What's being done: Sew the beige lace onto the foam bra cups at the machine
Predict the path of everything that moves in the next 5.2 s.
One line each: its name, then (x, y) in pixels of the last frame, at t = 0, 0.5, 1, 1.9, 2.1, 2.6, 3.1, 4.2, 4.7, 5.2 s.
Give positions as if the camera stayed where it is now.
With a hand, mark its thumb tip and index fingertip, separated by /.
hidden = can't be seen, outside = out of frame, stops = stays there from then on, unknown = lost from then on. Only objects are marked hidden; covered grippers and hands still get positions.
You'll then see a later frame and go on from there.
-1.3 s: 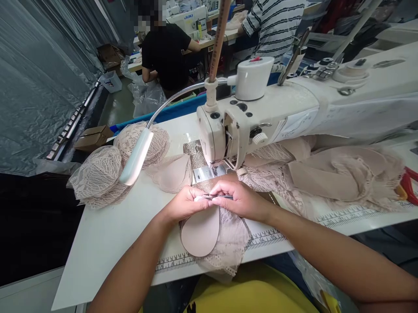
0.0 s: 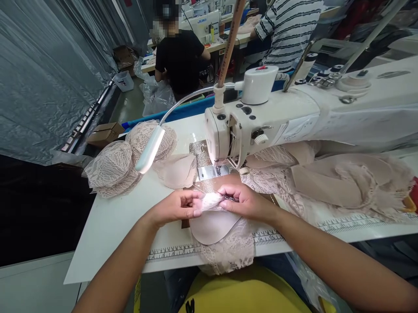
beige lace bra with two foam cups: (210, 216) (212, 214) (213, 215) (212, 216) (214, 219) (214, 225) (216, 230) (217, 228) (221, 227) (223, 228)
black thread snips: (228, 198) (225, 190) (227, 198) (231, 194) (216, 190) (212, 192) (213, 186) hidden (214, 192) (218, 191)
left hand: (202, 212)/(207, 202) (214, 199)/(212, 202) (217, 202)/(216, 209) (192, 184)/(189, 188) (193, 184)/(192, 188) (205, 203)/(205, 191) (205, 200)/(207, 203) (186, 201)/(184, 203) (203, 198)/(201, 199) (205, 195)/(205, 198)
right hand: (221, 204)/(218, 205) (222, 194)/(215, 191) (218, 200)/(214, 201) (228, 198)/(223, 199) (206, 199)/(204, 188) (205, 197)/(204, 199) (212, 188)/(204, 188) (206, 201)/(210, 206) (206, 195)/(206, 197) (212, 194)/(207, 190)

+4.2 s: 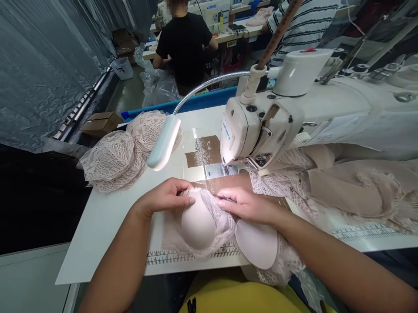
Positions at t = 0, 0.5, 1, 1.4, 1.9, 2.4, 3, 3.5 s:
left hand: (196, 201)/(192, 203) (215, 199)/(211, 200) (216, 196)/(215, 199) (218, 198)/(214, 203) (217, 200)/(207, 205) (221, 199)/(211, 206) (193, 173)/(207, 187) (206, 207)/(215, 195)
right hand: (218, 202)/(220, 207) (217, 196)/(217, 198) (224, 195)/(217, 190) (221, 196)/(218, 195) (220, 200)/(217, 196) (220, 193)/(218, 193) (221, 198)/(222, 201) (221, 201)/(223, 203)

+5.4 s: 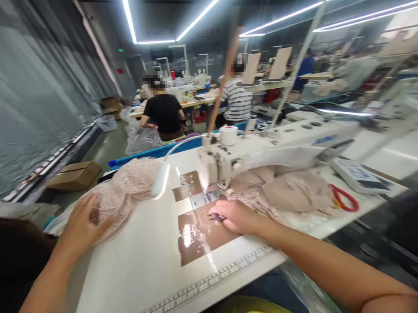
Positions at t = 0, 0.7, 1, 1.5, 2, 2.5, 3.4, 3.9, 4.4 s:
black thread snips: (218, 217) (286, 197) (300, 206) (297, 195) (209, 219) (192, 254) (239, 213) (257, 217) (257, 217)
beige mesh and lace cup piece: hidden (276, 202) (285, 215) (252, 301) (143, 248) (153, 250) (173, 254) (191, 252) (117, 274)
beige lace-covered cup: hidden (282, 203) (292, 223) outside (174, 262) (179, 284) (190, 311) (242, 275) hidden
left hand: (115, 211)/(103, 192) (252, 237)/(252, 221) (305, 211)/(296, 206) (216, 291)/(230, 309) (171, 261)/(170, 250) (178, 286)/(182, 263) (191, 311)/(201, 289) (191, 265)/(191, 244) (168, 281)/(162, 245)
right hand: (223, 217)/(211, 217) (288, 198)/(288, 198) (301, 203)/(293, 209) (300, 197)/(284, 192) (216, 221)/(201, 213) (190, 261)/(186, 264) (233, 221)/(229, 217) (257, 307)/(248, 290) unknown

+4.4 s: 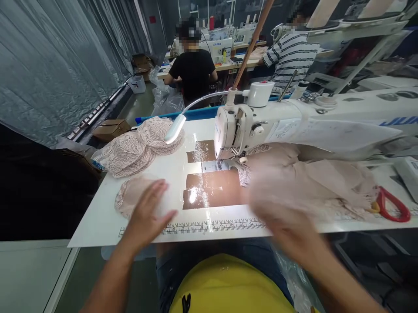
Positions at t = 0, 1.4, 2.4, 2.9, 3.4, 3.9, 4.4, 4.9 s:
beige lace-covered cup: hidden (217, 231) (211, 213) (212, 222) (210, 208) (218, 209) (210, 223) (211, 225)
left hand: (170, 212)/(169, 188) (208, 206)/(213, 217) (197, 189)/(185, 207) (202, 199)/(188, 217) (211, 211)/(214, 195) (191, 237)/(194, 218) (202, 223)/(206, 206) (207, 209)/(208, 216)

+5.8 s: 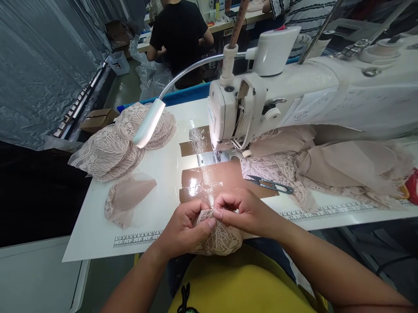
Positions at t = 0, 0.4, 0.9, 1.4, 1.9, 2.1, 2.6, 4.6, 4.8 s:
beige lace-covered cup: (217, 232) (217, 229) (184, 168) (203, 187) (203, 176) (202, 171) (201, 168) hidden hidden
left hand: (214, 222)/(207, 223) (215, 211)/(211, 217) (201, 169)/(198, 179) (222, 180)/(222, 186) (218, 166)/(222, 162) (217, 165)/(222, 162) (213, 162)/(217, 159) (179, 237)/(169, 199) (196, 253)/(207, 228)
right hand: (215, 213)/(222, 219) (219, 207)/(223, 211) (241, 173)/(235, 175) (229, 179)/(225, 180) (231, 169)/(223, 168) stops

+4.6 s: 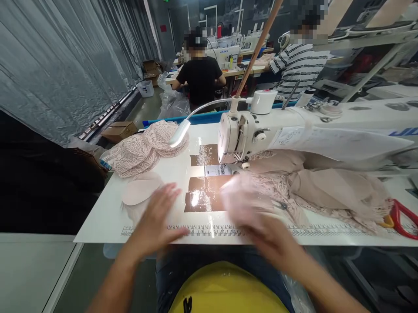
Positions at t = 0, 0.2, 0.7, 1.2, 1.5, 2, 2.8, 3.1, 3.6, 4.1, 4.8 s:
beige lace-covered cup: hidden (211, 247) (219, 240) (216, 226) (209, 220) (206, 220) (222, 219) (211, 234) (214, 227) (217, 223) (210, 214)
left hand: (183, 229)/(180, 195) (198, 242)/(208, 223) (195, 256)/(203, 195) (202, 233)/(206, 219) (198, 226)/(195, 223) (183, 211)/(186, 213) (187, 233)/(185, 210) (208, 232)/(206, 227) (209, 221)/(210, 215) (212, 204)/(210, 211) (198, 189)/(198, 196)

